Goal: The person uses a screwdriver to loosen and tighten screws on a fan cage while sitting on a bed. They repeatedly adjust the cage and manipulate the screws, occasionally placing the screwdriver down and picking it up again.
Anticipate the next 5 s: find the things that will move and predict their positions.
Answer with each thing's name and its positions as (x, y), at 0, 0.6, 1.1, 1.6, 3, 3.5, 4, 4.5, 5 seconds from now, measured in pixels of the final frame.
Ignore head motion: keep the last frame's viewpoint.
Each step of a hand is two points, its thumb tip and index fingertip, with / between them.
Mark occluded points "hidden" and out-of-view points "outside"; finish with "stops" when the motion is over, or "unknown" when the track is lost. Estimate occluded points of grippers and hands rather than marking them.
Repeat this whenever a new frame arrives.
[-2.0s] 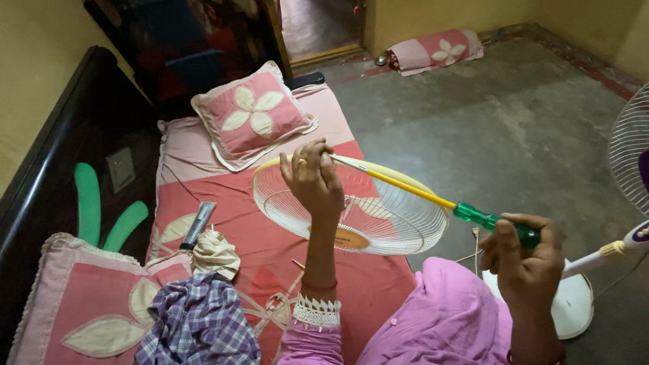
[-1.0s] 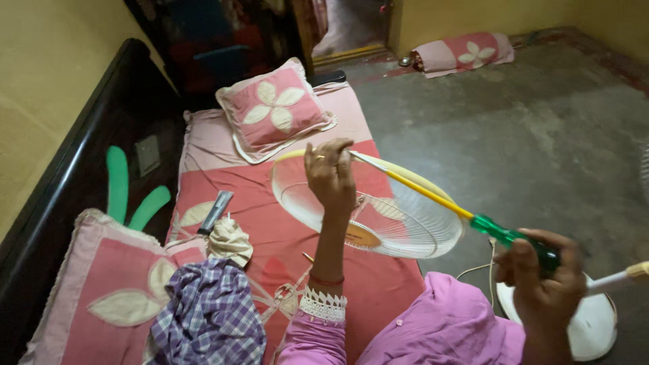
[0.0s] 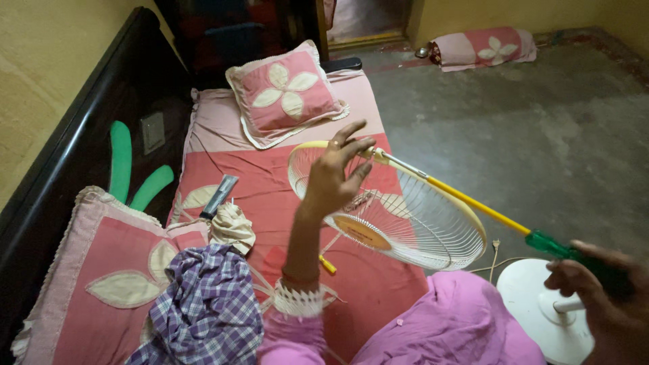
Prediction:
white wire fan cage with yellow rim: (387, 208) (392, 207) (392, 213) (395, 229) (390, 230) (392, 233) (397, 217) stops
long yellow screwdriver with green handle: (505, 220) (537, 188) (540, 228) (531, 237) (529, 243) (521, 254) (526, 221) (526, 189) (527, 195)
left hand: (368, 164)/(370, 143) (375, 163)/(380, 152) (394, 191)/(390, 177) (387, 218)/(391, 199) (394, 215)/(397, 203) (394, 221)/(397, 208) (406, 190)/(397, 183) (402, 174)/(392, 171) (412, 182)/(397, 172)
right hand: (568, 267)/(578, 252) (584, 231)/(579, 224) (586, 261)/(597, 256) (585, 247)/(594, 263) (587, 259)/(586, 245) (577, 265)/(574, 275) (577, 237)/(576, 233) (571, 212)/(588, 191) (569, 216)/(578, 197)

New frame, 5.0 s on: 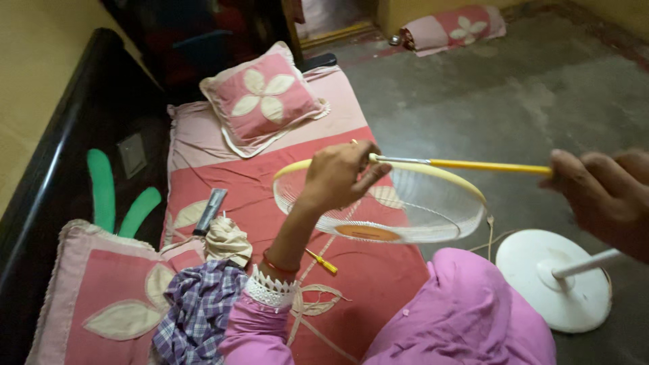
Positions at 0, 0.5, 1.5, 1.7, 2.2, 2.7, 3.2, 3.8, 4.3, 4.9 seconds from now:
white wire fan cage with yellow rim: (381, 203) (383, 204) (384, 197) (385, 197) (388, 191) (384, 199) (382, 200) (382, 206) (380, 199) (373, 202)
long yellow screwdriver with green handle: (502, 166) (496, 179) (486, 168) (488, 168) (492, 165) (477, 167) (483, 179) (484, 184) (491, 175) (483, 176)
left hand: (389, 169)/(373, 160) (393, 170)/(379, 164) (389, 157)/(387, 152) (392, 156)/(391, 150) (392, 151)/(390, 147) (383, 157)/(382, 152) (373, 155)/(372, 156) (372, 160)/(370, 161) (353, 152)/(371, 137) (349, 156)/(351, 144)
right hand: (545, 181)/(550, 161) (541, 180)/(546, 193) (516, 192)/(531, 153) (517, 217)/(522, 188) (543, 335)/(523, 305) (515, 198)/(532, 147) (531, 209)/(533, 176) (542, 208)/(541, 190) (541, 202)/(550, 178) (525, 201)/(538, 178)

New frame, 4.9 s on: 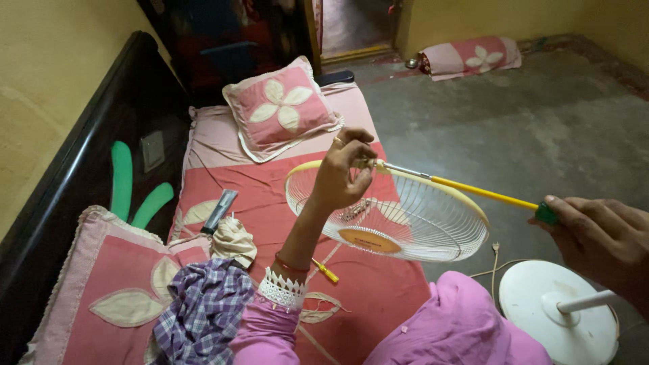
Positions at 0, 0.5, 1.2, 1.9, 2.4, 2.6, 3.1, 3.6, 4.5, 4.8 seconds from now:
white wire fan cage with yellow rim: (387, 213) (387, 215) (401, 224) (401, 218) (399, 213) (399, 212) stops
long yellow screwdriver with green handle: (497, 197) (497, 206) (525, 214) (528, 229) (505, 218) (506, 211) (510, 202) (490, 202) (470, 202) (458, 201)
left hand: (368, 166)/(371, 155) (374, 173)/(369, 160) (404, 189)/(383, 169) (408, 186)/(394, 166) (399, 172)/(390, 154) (399, 167)/(390, 150) (397, 167)/(388, 149) (390, 162)/(384, 145) (389, 159)/(381, 142) (376, 159)/(373, 142)
right hand: (538, 225)/(552, 203) (537, 234)/(550, 212) (563, 244)/(571, 225) (574, 265)/(589, 235) (555, 238)/(551, 229) (558, 248)/(563, 222) (554, 227)/(565, 208) (539, 231)/(556, 220) (518, 224)/(522, 225) (510, 226)/(511, 223)

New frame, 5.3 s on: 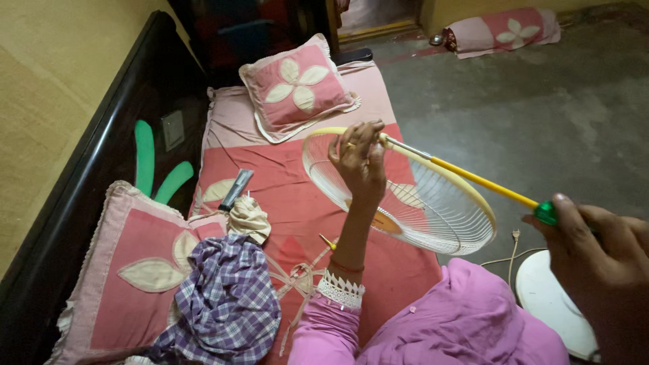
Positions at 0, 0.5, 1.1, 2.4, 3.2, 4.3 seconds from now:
white wire fan cage with yellow rim: (401, 193) (399, 190) (403, 185) (400, 184) (398, 185) (334, 231)
long yellow screwdriver with green handle: (497, 189) (502, 175) (483, 165) (494, 173) (473, 171) (431, 234)
left hand: (378, 142)/(380, 124) (384, 140)/(384, 121) (383, 131)/(381, 115) (400, 135)/(377, 109) (384, 132)/(371, 113) (254, 228)/(245, 205)
right hand: (536, 222)/(557, 206) (538, 202)/(570, 183) (529, 203)/(553, 171) (540, 189)/(533, 207) (514, 214)/(537, 189) (417, 254)/(425, 257)

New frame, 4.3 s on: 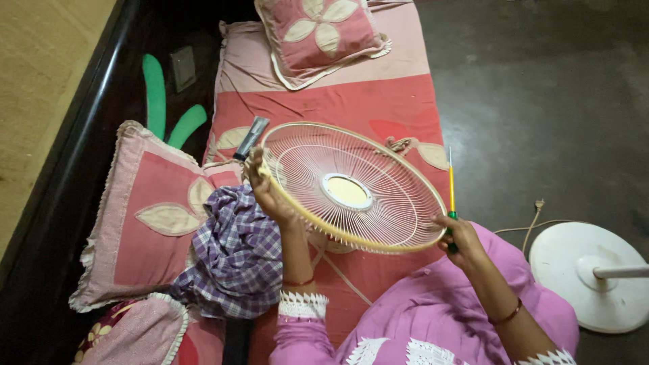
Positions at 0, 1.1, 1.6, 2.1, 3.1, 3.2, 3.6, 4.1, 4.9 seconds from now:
white wire fan cage with yellow rim: (351, 188) (379, 185) (384, 181) (374, 179) (370, 177) (369, 176) (372, 170) (380, 160) (382, 149)
long yellow screwdriver with green handle: (452, 198) (463, 189) (471, 183) (452, 176) (446, 176) (444, 176) (438, 182) (436, 182) (369, 241)
left hand: (268, 178)/(259, 153) (288, 186)/(288, 172) (297, 194)/(296, 181) (287, 202)/(291, 193) (297, 195)/(284, 185) (299, 197)/(284, 186) (305, 197)/(290, 192) (317, 196)/(305, 191) (327, 195)/(315, 192)
right hand: (435, 217)/(442, 220) (456, 216)/(460, 211) (459, 208)/(465, 202) (455, 196)/(452, 205) (448, 197)/(447, 206) (446, 197)/(446, 205) (442, 199)/(449, 206) (445, 203)/(448, 206) (388, 221)/(396, 219)

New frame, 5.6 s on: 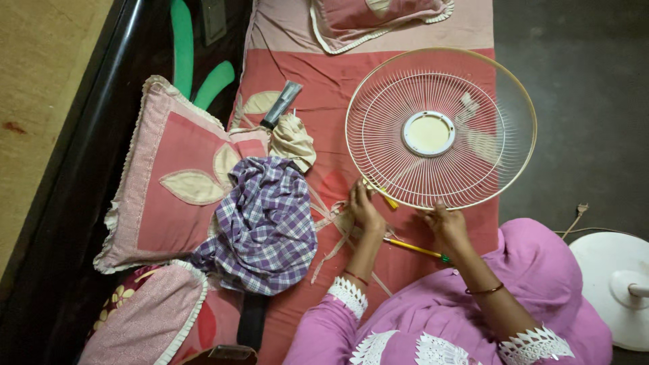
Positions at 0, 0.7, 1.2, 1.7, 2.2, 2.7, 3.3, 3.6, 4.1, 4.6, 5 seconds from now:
left hand: (359, 186)/(360, 180) (386, 187)/(385, 191) (397, 192)/(396, 194) (402, 196)/(399, 200) (406, 198)/(403, 203) (431, 208)/(428, 209) (365, 163)/(367, 165) (366, 167)/(363, 169) (362, 165)/(361, 174) (408, 204)/(413, 185) (427, 215)/(430, 210)
right hand: (439, 199)/(427, 203) (447, 198)/(442, 199) (436, 201)/(425, 206) (418, 199)/(411, 207) (422, 202)/(409, 207) (438, 198)/(426, 205) (440, 200)/(431, 207) (441, 201)/(433, 208) (440, 204)/(432, 211) (444, 204)/(436, 212) (446, 205)/(435, 212)

